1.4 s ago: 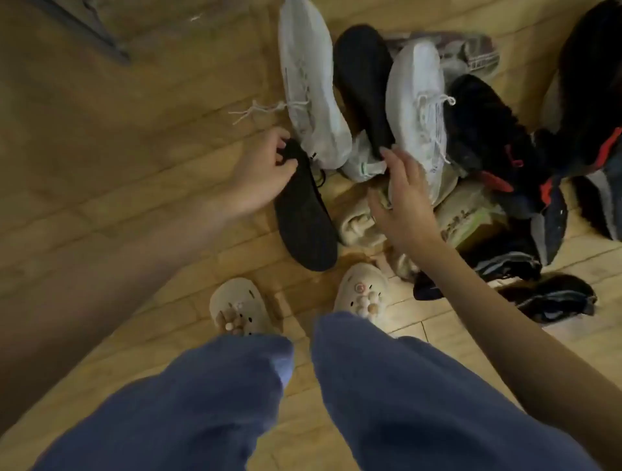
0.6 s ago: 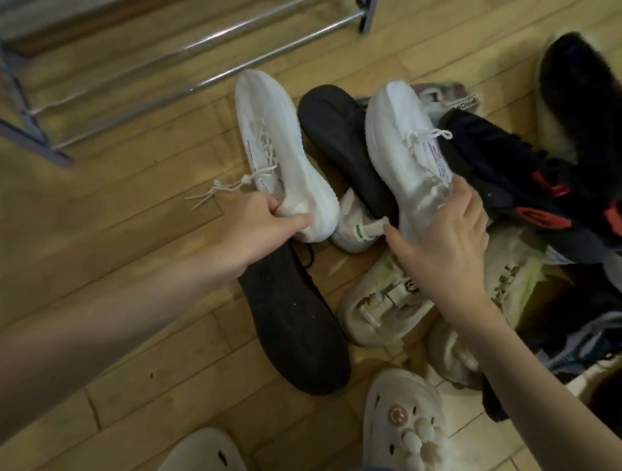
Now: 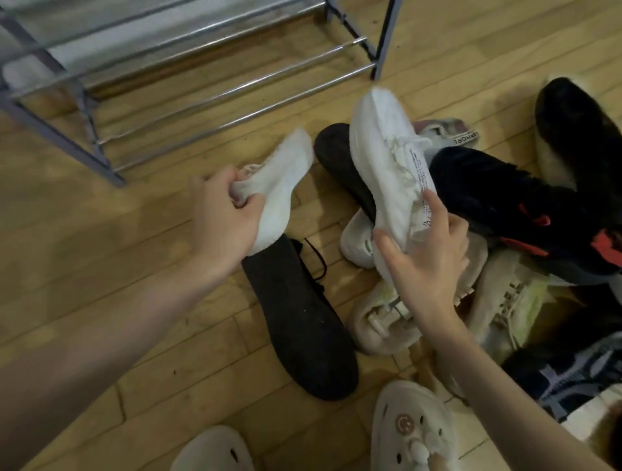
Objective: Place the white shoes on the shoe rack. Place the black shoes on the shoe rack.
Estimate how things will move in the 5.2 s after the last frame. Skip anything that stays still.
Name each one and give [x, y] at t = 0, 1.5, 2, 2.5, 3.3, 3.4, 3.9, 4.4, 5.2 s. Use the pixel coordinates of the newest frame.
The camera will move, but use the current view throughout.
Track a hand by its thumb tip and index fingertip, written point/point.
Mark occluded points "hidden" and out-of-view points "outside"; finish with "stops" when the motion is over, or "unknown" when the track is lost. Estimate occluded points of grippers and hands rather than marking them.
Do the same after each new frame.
white lace-up shoe: [275, 189] [161, 166] [113, 111] [116, 130] [121, 133] stops
white lace-up shoe: [391, 170] [276, 129] [201, 81] [188, 93] [201, 102] stops
black shoe with gray lettering: [301, 316] [301, 316] [301, 316] [301, 316] [301, 316] [301, 316] [303, 306] [212, 165] [214, 279]
black shoe with gray lettering: [342, 163] [342, 163] [342, 163] [342, 163] [342, 163] [342, 163] [373, 182] [380, 179] [316, 175]
left hand: [252, 195]/[249, 196] [150, 211]/[163, 194] [128, 149]/[114, 140] [119, 138]/[117, 151] [243, 248]/[226, 231] [260, 256]/[228, 225] [280, 231]/[259, 237] [190, 140]/[176, 95] [177, 327]/[175, 287]
right hand: [377, 229]/[426, 187] [278, 161]/[309, 124] [200, 105]/[221, 75] [197, 137]/[215, 88] [318, 236]/[334, 191] [330, 253]/[343, 212] [354, 214]/[376, 164] [326, 173]/[345, 126] [266, 197]/[250, 113]

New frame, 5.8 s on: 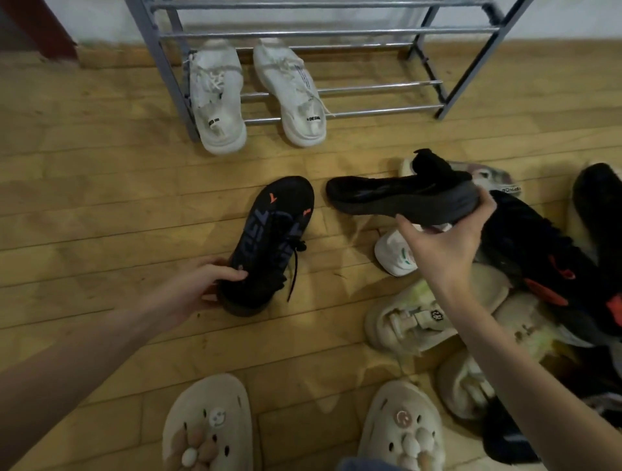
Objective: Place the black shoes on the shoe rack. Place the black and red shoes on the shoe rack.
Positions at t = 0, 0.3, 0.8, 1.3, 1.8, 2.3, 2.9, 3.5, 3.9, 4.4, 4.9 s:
black shoe with gray lettering: [267, 245] [282, 234] [336, 183] [363, 104] [368, 83] [368, 93] stops
black shoe with gray lettering: [403, 192] [396, 216] [459, 157] [431, 65] [429, 78] [435, 81] stops
black and red shoe: [549, 262] [549, 262] [549, 262] [549, 262] [549, 262] [549, 262] [549, 262] [529, 253] [520, 253] [506, 224] [509, 209]
black and red shoe: [601, 214] [601, 214] [601, 214] [601, 214] [601, 214] [601, 214] [601, 214] [601, 214] [601, 214] [601, 214] [611, 226]
left hand: [249, 278]/[247, 264] [249, 282]/[256, 254] [310, 222]/[310, 200] [356, 129]/[360, 119] [372, 105]/[363, 102] [366, 152]/[365, 151] [415, 166]/[420, 165] [505, 209]/[511, 207] [515, 237]/[497, 247] [529, 226]/[518, 227] [532, 201]/[540, 198]
right hand: [401, 211]/[466, 183] [395, 246]/[444, 210] [449, 177]/[508, 174] [422, 87]/[464, 78] [422, 112]/[454, 109] [456, 149]/[478, 126] [487, 201]/[499, 184] [546, 288]/[609, 238] [545, 308]/[592, 277] [518, 256]/[546, 256] [596, 258]/outside

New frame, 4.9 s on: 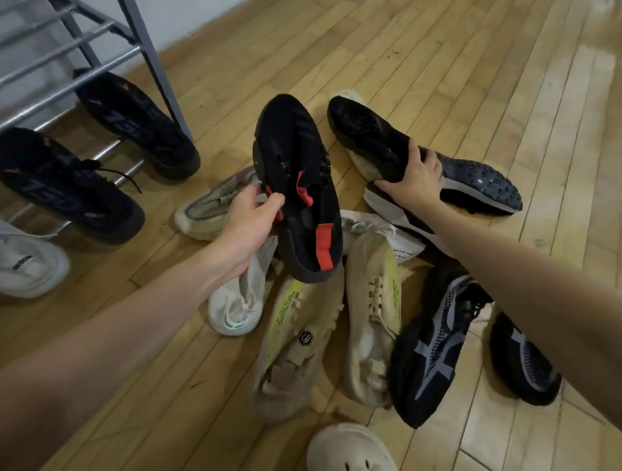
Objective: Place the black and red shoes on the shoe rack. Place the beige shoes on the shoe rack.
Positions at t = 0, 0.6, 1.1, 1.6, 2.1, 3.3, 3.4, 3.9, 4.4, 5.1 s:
black and red shoe: [297, 186] [169, 176] outside outside outside stops
black and red shoe: [374, 141] [268, 133] [89, 36] [58, 17] [80, 47] stops
beige mesh shoe with pink trim: [362, 163] [362, 163] [362, 163] [362, 163] [362, 163] [362, 163] [362, 163] [356, 130] [356, 124] [316, 134]
white knit sneaker with green heel mark: [243, 289] [243, 289] [243, 289] [243, 289] [243, 289] [243, 289] [245, 258] [250, 237] [251, 212] [228, 221]
left hand: [283, 194]/[290, 184] [125, 177]/[143, 172] outside outside outside [234, 249]/[218, 234] [240, 259]/[219, 244] [227, 238]/[230, 242] [230, 215]/[233, 215] [210, 224]/[213, 223]
right hand: [378, 180]/[416, 139] [260, 179]/[288, 148] [66, 93]/[96, 49] [47, 63]/[79, 8] [118, 150]/[77, 61] [336, 244]/[344, 199] [334, 237]/[343, 194] [355, 175]/[369, 139] [353, 152]/[367, 146] [347, 153]/[331, 156]

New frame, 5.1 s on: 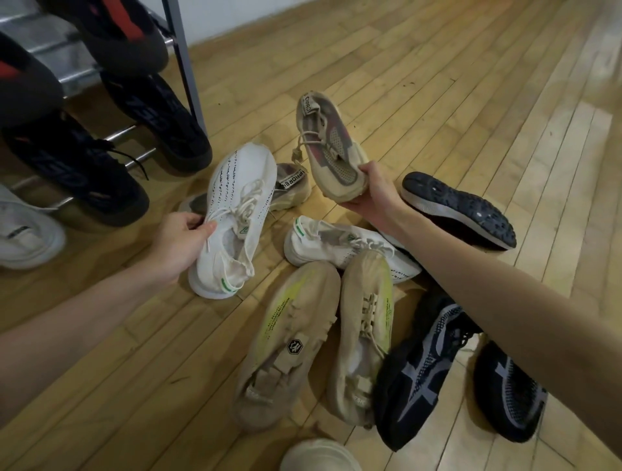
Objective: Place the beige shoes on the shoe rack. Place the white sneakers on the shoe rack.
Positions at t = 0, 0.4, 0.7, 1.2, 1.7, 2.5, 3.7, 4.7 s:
beige mesh shoe with pink trim: [330, 148] [333, 153] [299, 156] [233, 207] [174, 204] [87, 125] outside outside
beige mesh shoe with pink trim: [282, 187] [282, 187] [282, 187] [275, 184] [270, 182] [267, 141] outside outside
white knit sneaker with green heel mark: [233, 219] [239, 262] [236, 270] stops
left hand: [215, 220]/[218, 219] [221, 260]/[218, 261] [191, 163]/[182, 167] [162, 190]/[175, 211] [93, 209]/[121, 221] outside outside [81, 280]/[87, 278]
right hand: [358, 170]/[342, 171] [349, 177]/[340, 178] [342, 172]/[328, 184] [292, 161]/[275, 183] [300, 211]/[256, 168] [271, 206]/[308, 169] outside [225, 241]/[231, 191]

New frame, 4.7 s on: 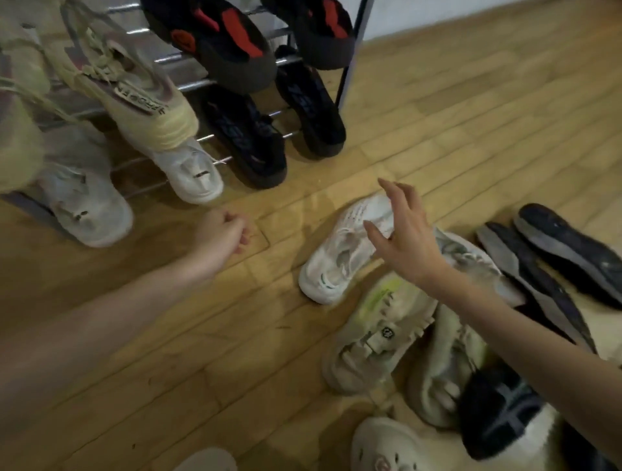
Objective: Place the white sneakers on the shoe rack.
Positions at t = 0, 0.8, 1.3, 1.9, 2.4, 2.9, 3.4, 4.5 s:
white knit sneaker with green heel mark: [345, 248] [345, 248] [356, 242] [337, 230] [275, 245] [282, 212] [253, 25] outside
white knit sneaker with green heel mark: [471, 260] [471, 260] [450, 251] [444, 208] [383, 253] [395, 242] [412, 14] outside
left hand: [241, 222]/[248, 221] [396, 235]/[398, 220] [352, 299]/[315, 244] [324, 243]/[330, 230] [260, 272]/[262, 253] [257, 243]/[269, 224] [228, 89]/[233, 62] outside
right hand: [364, 221]/[381, 179] [485, 313]/[508, 282] [404, 240]/[424, 223] [416, 203]/[427, 178] [330, 318]/[348, 295] [363, 258]/[408, 220] [352, 130]/[410, 58] outside

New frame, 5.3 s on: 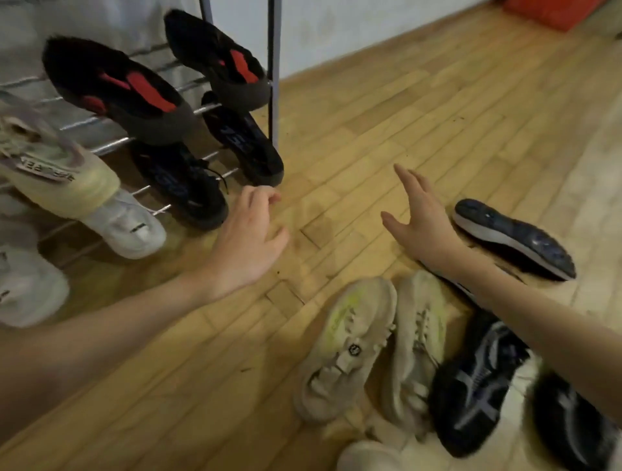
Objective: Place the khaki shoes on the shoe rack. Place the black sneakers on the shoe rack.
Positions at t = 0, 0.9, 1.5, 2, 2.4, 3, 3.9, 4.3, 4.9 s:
khaki shoe with lime stripe: [347, 348] [348, 350] [326, 310] [170, 126] outside outside outside outside hidden
khaki shoe with lime stripe: [415, 350] [425, 349] [406, 309] [317, 57] outside outside outside outside hidden
left hand: [287, 224]/[279, 193] [331, 386]/[307, 356] [307, 328]/[290, 302] [78, 177]/[85, 141] unknown
right hand: [381, 212]/[397, 165] [382, 373]/[438, 322] [395, 306]/[413, 280] [308, 117]/[343, 64] outside outside outside [323, 125]/[339, 48] [513, 331]/[541, 301]

